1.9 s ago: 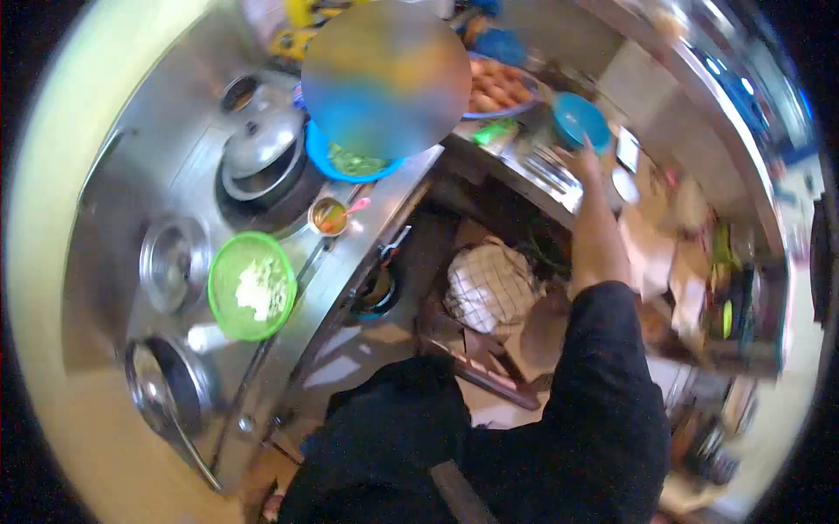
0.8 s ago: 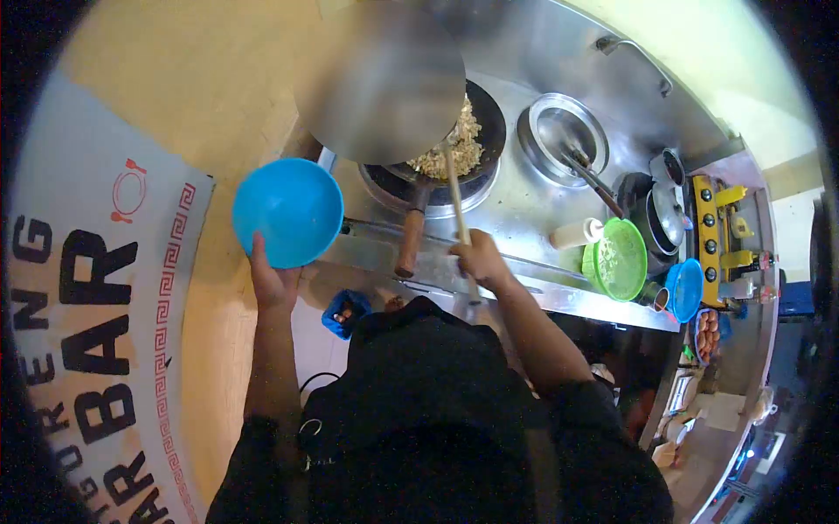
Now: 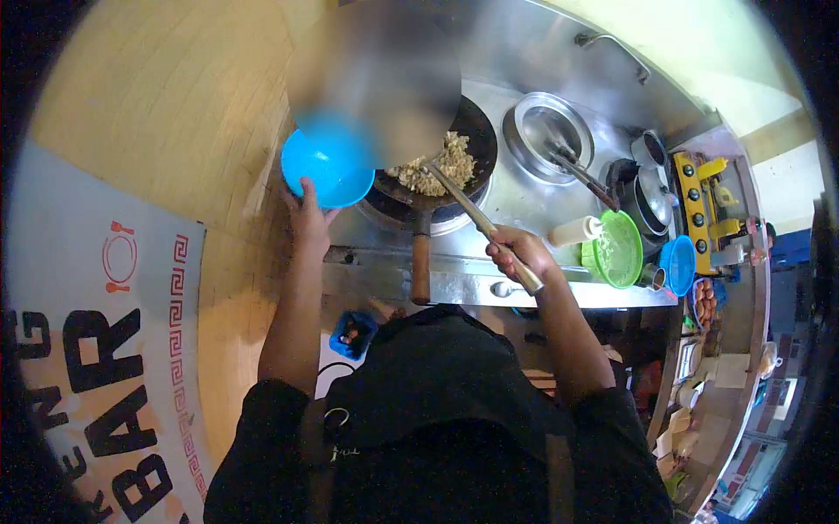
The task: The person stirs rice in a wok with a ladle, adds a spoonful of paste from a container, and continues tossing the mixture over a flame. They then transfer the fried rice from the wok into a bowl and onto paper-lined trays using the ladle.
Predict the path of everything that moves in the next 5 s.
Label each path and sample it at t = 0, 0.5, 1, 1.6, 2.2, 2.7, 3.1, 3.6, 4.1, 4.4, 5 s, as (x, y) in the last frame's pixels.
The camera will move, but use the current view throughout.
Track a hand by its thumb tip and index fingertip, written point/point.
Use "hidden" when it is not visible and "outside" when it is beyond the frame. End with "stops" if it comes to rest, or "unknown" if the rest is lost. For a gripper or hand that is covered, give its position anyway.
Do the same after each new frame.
blue plastic bowl: (329, 164) (390, 130) (331, 128) (308, 150) (381, 129) (367, 124) (322, 134) (399, 130) (409, 135) (368, 133) (337, 138)
long-handled metal ladle: (461, 200) (484, 166) (537, 189) (475, 196) (526, 186) (503, 132) (509, 166) (559, 199) (483, 216) (497, 187) (504, 165)
left hand: (301, 177)/(295, 175) (366, 123)/(350, 131) (297, 142)/(322, 136) (271, 169)/(292, 160) (351, 137)/(349, 136) (331, 135)/(358, 128) (283, 151)/(313, 142) (364, 141)/(361, 133) (393, 136)/(370, 129) (337, 140)/(336, 137) (296, 158)/(313, 144)
right hand: (498, 232)/(488, 231) (544, 259)/(537, 218) (613, 260)/(594, 225) (504, 239)/(496, 219) (571, 273)/(558, 243) (547, 214)/(545, 181) (537, 232)/(536, 204) (589, 307)/(585, 271) (527, 275)/(508, 257) (548, 261)/(527, 237) (530, 245)/(533, 211)

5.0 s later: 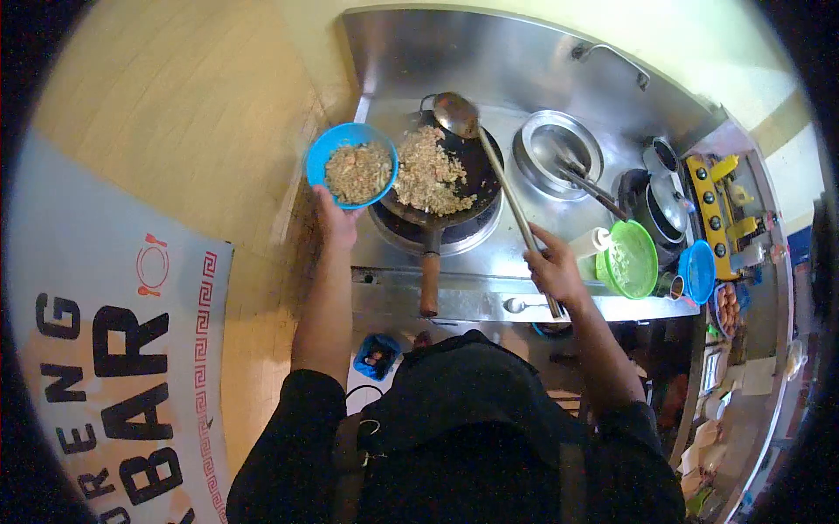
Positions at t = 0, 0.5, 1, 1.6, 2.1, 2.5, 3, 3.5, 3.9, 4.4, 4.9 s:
blue plastic bowl: (351, 165) (461, 131) (712, 333) (730, 369) stops
long-handled metal ladle: (502, 181) (492, 216) (509, 230) (509, 230) (509, 230) (509, 230) (481, 193) (489, 196) (467, 192) (477, 234) (489, 229)
left hand: (314, 184)/(330, 171) (432, 130)/(439, 128) (716, 308)/(708, 312) (686, 367)/(673, 363) (671, 315)/(657, 313) (492, 341)/(482, 344) (439, 333)/(442, 340) (436, 314)/(443, 312) (430, 317)/(444, 325) (451, 317)/(452, 319) (420, 315)/(430, 324)
right hand: (530, 255)/(533, 223) (504, 239)/(495, 238) (711, 351)/(714, 345) (726, 376)/(724, 375) (692, 367)/(682, 356) (594, 296)/(571, 287) (504, 263)/(508, 241) (535, 249)/(519, 218) (506, 254)/(500, 224) (543, 301)/(531, 263) (526, 284)/(517, 246)

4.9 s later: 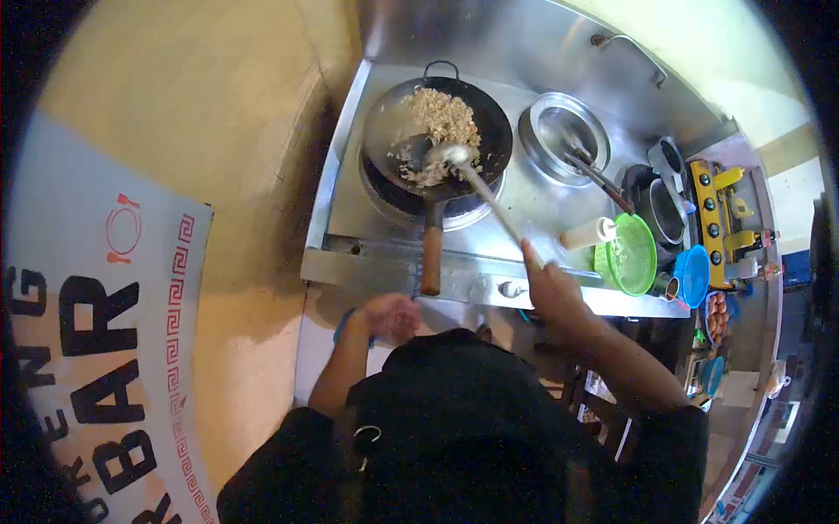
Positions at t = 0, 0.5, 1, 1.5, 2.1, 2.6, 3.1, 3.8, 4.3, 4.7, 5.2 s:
long-handled metal ladle: (494, 206) (493, 186) (517, 206) (457, 165) (514, 176) (472, 172) (483, 193) (470, 222) (501, 202) (476, 184) (408, 233)
left hand: (409, 293)/(420, 303) (467, 256)/(465, 266) (470, 257)/(466, 269) (440, 241)/(437, 253) (454, 253)/(451, 256) (442, 245)/(441, 257) (465, 254)/(461, 259) (457, 252)/(453, 259) (458, 249)/(454, 255) (459, 229)/(456, 233) (410, 255)/(402, 264)
right hand: (530, 268)/(524, 227) (532, 263)/(523, 223) (580, 271)/(563, 236) (497, 228)/(488, 191) (559, 230)/(552, 201) (500, 208)/(496, 209) (522, 243)/(516, 213) (508, 279)/(503, 237) (541, 257)/(529, 223) (490, 258)/(489, 232) (571, 225)/(589, 225)

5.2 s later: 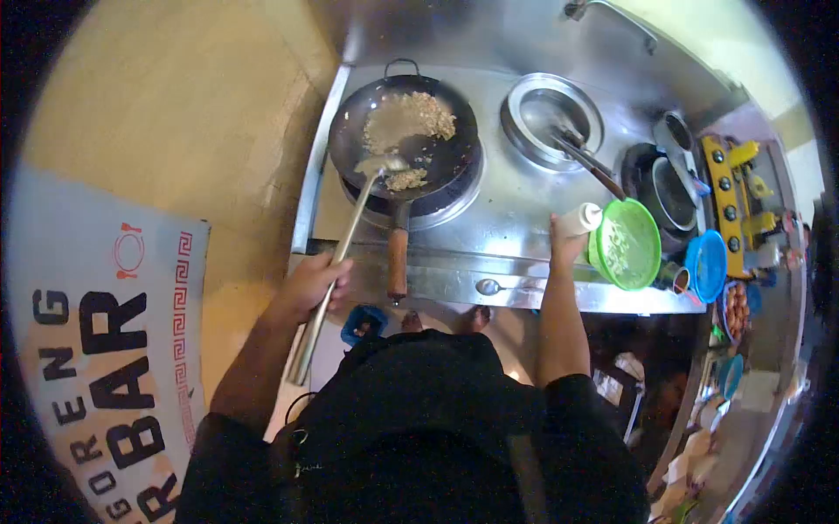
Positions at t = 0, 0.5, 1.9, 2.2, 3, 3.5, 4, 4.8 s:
long-handled metal ladle: (346, 240) (326, 177) (394, 171) (417, 148) (449, 240) (456, 179) (450, 191) (412, 176)
black wok with wooden handle: (402, 135) (402, 135) (402, 135) (402, 135) (372, 190) (387, 142) (389, 154) (388, 140)
white squeeze bottle: (578, 221) (452, 106) (548, 213) stops
left hand: (351, 260)/(344, 269) (339, 200)/(334, 204) (411, 191)/(404, 203) (432, 180)/(412, 175) (380, 337)/(378, 340) (392, 255)/(391, 261) (407, 270)/(407, 278) (399, 256)/(399, 257)
right hand: (555, 215)/(577, 214) (486, 120)/(484, 95) (526, 239)/(550, 225) (440, 220)/(444, 182) (527, 307)/(510, 262) (506, 235)/(499, 203) (523, 245)/(494, 209) (438, 211)/(440, 199)

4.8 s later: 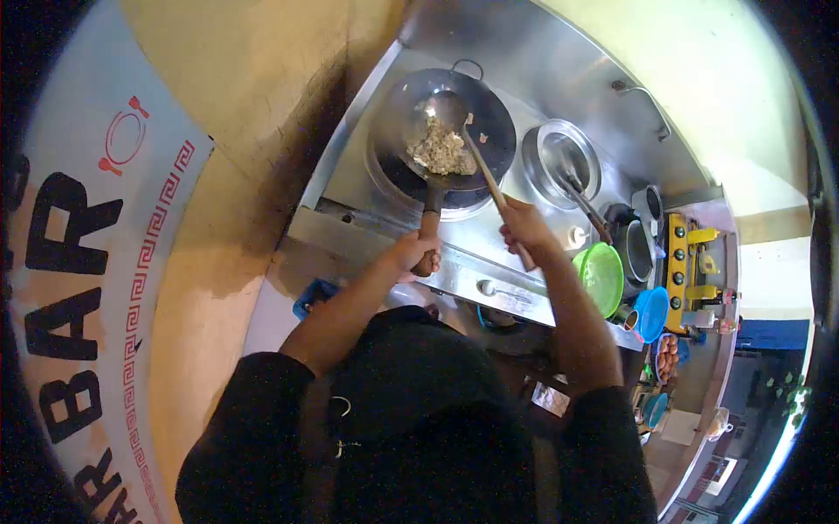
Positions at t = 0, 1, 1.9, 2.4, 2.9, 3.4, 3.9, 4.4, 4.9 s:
long-handled metal ladle: (486, 173) (515, 202) (514, 203) (493, 174) (510, 206) (519, 182) (489, 190) (506, 183) (518, 203)
black wok with wooden handle: (443, 130) (451, 136) (455, 148) (450, 131) (455, 145) (449, 130) (442, 131) (452, 146) (455, 150)
left hand: (441, 240)/(438, 241) (456, 241)/(452, 244) (474, 256)/(471, 263) (452, 242)/(449, 245) (467, 260)/(462, 266) (444, 242)/(440, 243) (443, 239)/(441, 242) (468, 247)/(465, 251) (469, 260)/(464, 267)
right hand: (505, 211)/(500, 201) (542, 257)/(541, 228) (547, 267)/(542, 230) (512, 238)/(513, 203) (547, 266)/(542, 234) (533, 234)/(537, 210) (511, 224)/(505, 217) (527, 237)/(525, 206) (549, 262)/(541, 224)

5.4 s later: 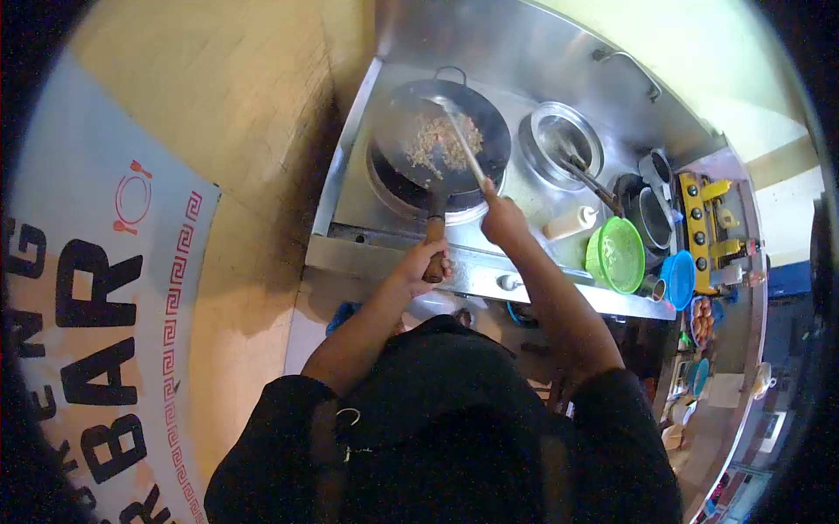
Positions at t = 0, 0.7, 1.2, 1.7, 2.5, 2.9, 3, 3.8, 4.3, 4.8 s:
long-handled metal ladle: (471, 159) (525, 174) (481, 168) (480, 175) (520, 213) (679, 390) (671, 430) (647, 519) (635, 523) (633, 523)
black wok with wooden handle: (440, 136) (441, 141) (434, 136) (434, 136) (471, 155) (629, 263) (662, 323) (679, 490) (674, 483) (674, 483)
left hand: (444, 239)/(444, 245) (458, 241)/(455, 244) (417, 339)/(422, 345) (417, 291)/(425, 296) (465, 259)/(448, 273) (541, 409)/(540, 402) (573, 441)/(574, 432) (643, 492)/(645, 487) (641, 499)/(644, 493) (642, 500)/(646, 495)
right hand: (495, 212)/(491, 179) (565, 218)/(556, 189) (500, 195)/(496, 188) (527, 214)/(517, 184) (538, 279)/(533, 244) (639, 434)/(661, 415) (635, 469)/(654, 454) outside outside outside

